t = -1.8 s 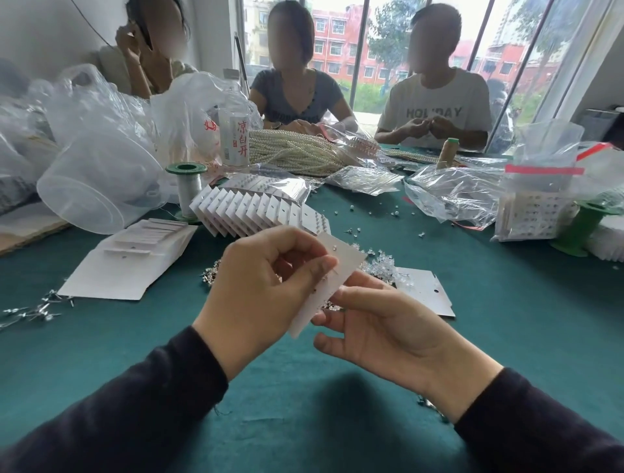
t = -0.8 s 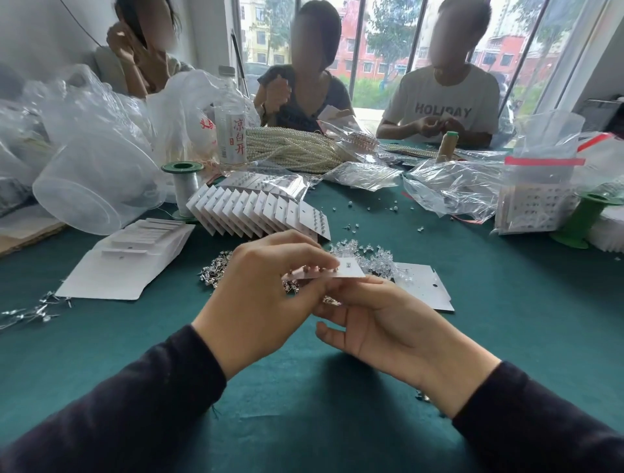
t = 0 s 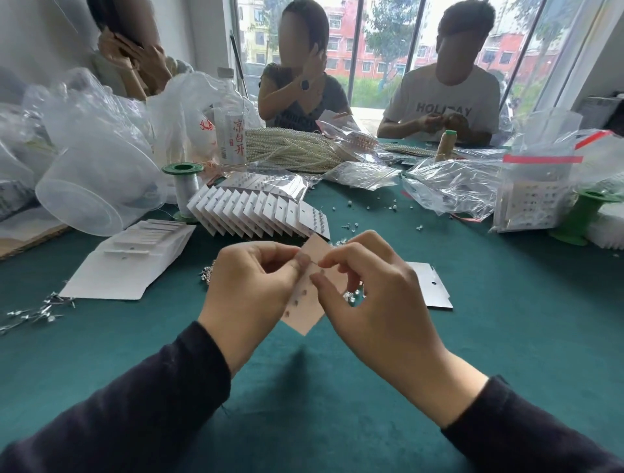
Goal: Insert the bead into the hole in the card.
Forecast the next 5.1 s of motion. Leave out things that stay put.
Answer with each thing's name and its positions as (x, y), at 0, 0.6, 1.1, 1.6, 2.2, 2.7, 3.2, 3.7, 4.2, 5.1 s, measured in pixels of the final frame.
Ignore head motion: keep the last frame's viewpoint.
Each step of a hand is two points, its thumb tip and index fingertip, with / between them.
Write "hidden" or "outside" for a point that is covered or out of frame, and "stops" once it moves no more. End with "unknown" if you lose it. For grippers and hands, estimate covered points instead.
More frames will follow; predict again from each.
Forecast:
white earring card with studs: (310, 287) (292, 271) (294, 293) (309, 308) (318, 314) (319, 323) (316, 329) (316, 331) (314, 336) (349, 288)
left hand: (310, 252)/(315, 257) (273, 242)/(286, 263) (282, 264)/(280, 281) (297, 275)/(297, 297) (310, 279)/(317, 304) (313, 279)/(311, 303) (310, 285)/(303, 314) (314, 285)/(308, 309) (313, 286)/(306, 310) (224, 261)/(222, 257)
right hand: (313, 274)/(320, 264) (368, 244)/(357, 229) (348, 291)/(350, 296) (357, 265)/(357, 271) (351, 261)/(352, 264) (326, 281)/(324, 284) (317, 290)/(316, 297) (322, 290)/(322, 294) (323, 294)/(320, 301) (349, 257)/(348, 261)

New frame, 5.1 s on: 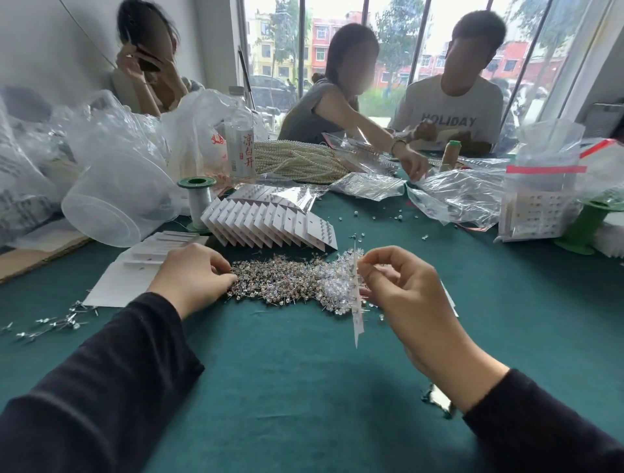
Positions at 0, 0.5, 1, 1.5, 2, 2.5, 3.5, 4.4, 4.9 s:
white earring card with studs: (357, 297) (346, 309) (339, 322) (353, 306) (362, 295) (314, 308) (322, 324) (330, 338) (327, 337)
left hand: (236, 271)/(233, 267) (250, 269)/(246, 271) (255, 266)/(246, 271) (321, 267)/(319, 265) (330, 284)/(330, 278) (324, 283)/(331, 285) (331, 280)/(345, 283) (339, 286)/(345, 308) (323, 295)/(330, 311)
right hand: (356, 268)/(355, 271) (339, 279)/(341, 282) (328, 291)/(330, 295) (344, 291)/(319, 280) (353, 278)/(334, 275) (326, 294)/(326, 287) (337, 283)/(341, 288) (333, 286)/(340, 290) (379, 286)/(369, 286)

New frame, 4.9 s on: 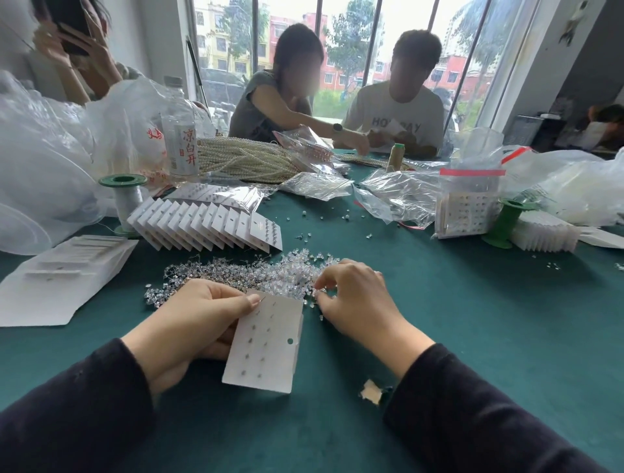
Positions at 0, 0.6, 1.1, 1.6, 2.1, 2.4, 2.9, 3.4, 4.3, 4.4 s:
white earring card with studs: (264, 342) (279, 347) (273, 352) (272, 346) (267, 347) (267, 349) (264, 358) (263, 350) (268, 364) (268, 363)
left hand: (260, 298)/(268, 315) (269, 305)/(275, 319) (269, 307)/(273, 325) (265, 304)/(272, 322) (263, 300)/(273, 317) (265, 302)/(273, 320) (267, 305)/(276, 322) (264, 293)/(273, 317) (262, 296)/(257, 329) (260, 291)/(253, 325)
right hand: (320, 286)/(311, 287) (314, 290)/(310, 295) (322, 264)/(320, 268) (295, 276)/(292, 279) (271, 293)/(269, 298) (268, 298)/(271, 304) (270, 305)/(273, 313) (273, 296)/(272, 302) (264, 302)/(268, 314) (266, 299)/(268, 312)

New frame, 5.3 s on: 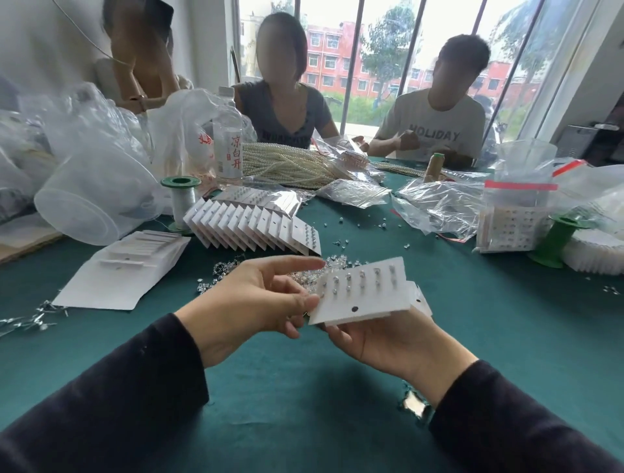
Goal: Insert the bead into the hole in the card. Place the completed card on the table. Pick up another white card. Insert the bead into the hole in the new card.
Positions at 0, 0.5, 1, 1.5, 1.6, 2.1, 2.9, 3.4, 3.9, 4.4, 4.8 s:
white earring card with studs: (359, 291) (353, 285) (317, 229) (315, 238) (317, 236) (312, 231) stops
blank white earring card: hidden hidden hidden hidden hidden hidden (123, 287) (373, 254) (349, 272) (345, 270) (340, 273)
left hand: (322, 305)/(331, 265) (343, 308)/(352, 316) (312, 225)/(308, 224) (299, 218)/(302, 218) (298, 219)/(296, 216) (305, 271)/(283, 279) (156, 288)/(156, 300) (319, 258)/(315, 249) (285, 277)/(286, 270) (303, 256)/(304, 253) (306, 258)/(312, 251)
right hand: (348, 289)/(317, 283) (349, 270)/(352, 261) (315, 317)/(303, 319) (318, 316)/(301, 317) (319, 316)/(304, 317) (314, 318)/(304, 321) (317, 316)/(307, 319) (389, 260)/(390, 259) (367, 265)/(364, 266) (365, 266)/(364, 267) (359, 267)/(356, 269)

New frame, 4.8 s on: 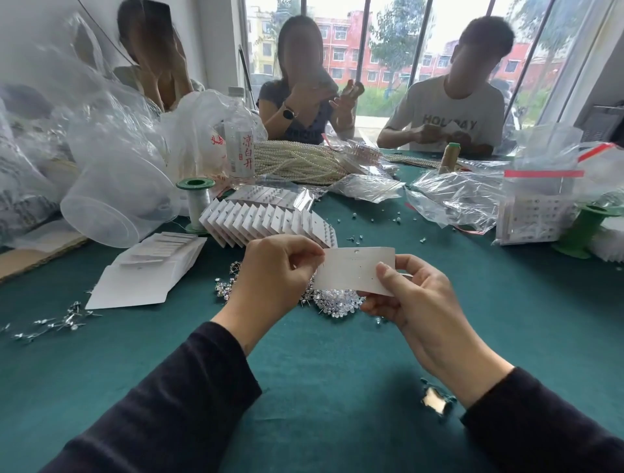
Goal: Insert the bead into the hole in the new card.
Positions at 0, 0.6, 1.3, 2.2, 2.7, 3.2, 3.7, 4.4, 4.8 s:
blank white earring card: (355, 270) (362, 260) (304, 246) (317, 258) (327, 262) stops
left hand: (320, 256)/(326, 249) (333, 266)/(335, 244) (306, 267)/(313, 271) (324, 285)/(324, 291) (329, 289)/(333, 289) (330, 298)/(341, 295) (331, 293)/(342, 293) (331, 300)/(343, 290) (327, 299)/(344, 295)
right hand: (374, 264)/(371, 265) (380, 253)/(372, 252) (349, 282)/(342, 284) (361, 276)/(357, 278) (344, 280)/(338, 278) (338, 290)/(332, 291) (339, 285)/(339, 289) (334, 290)/(335, 292) (335, 293)/(335, 296)

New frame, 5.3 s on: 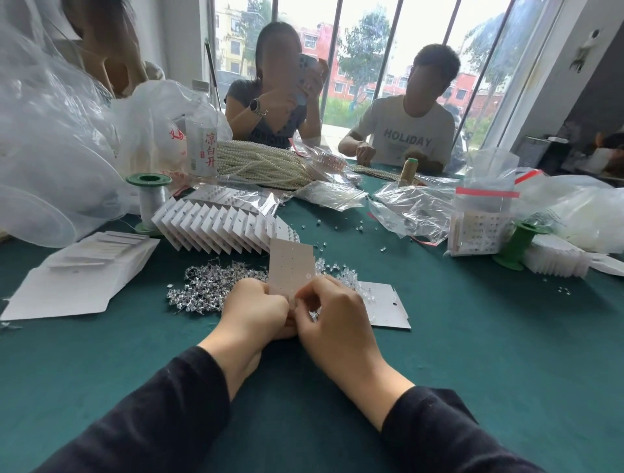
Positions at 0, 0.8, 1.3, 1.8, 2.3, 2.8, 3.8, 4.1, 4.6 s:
blank white earring card: (292, 270) (307, 253) (336, 286) (338, 292) (331, 303) (322, 306) (313, 308) (324, 293) (317, 285)
left hand: (285, 307)/(302, 302) (304, 263)/(306, 295) (299, 296)/(291, 271) (277, 297)/(267, 283) (270, 290)/(264, 290) (267, 274)/(269, 271) (317, 279)/(318, 281) (369, 315)/(329, 277) (313, 287)/(319, 284)
right hand: (295, 298)/(297, 303) (311, 284)/(308, 288) (346, 260)/(342, 260) (340, 272)/(339, 263) (330, 276)/(320, 273) (323, 278)/(317, 279) (313, 286)/(305, 280) (321, 288)/(308, 278) (309, 293)/(316, 279)

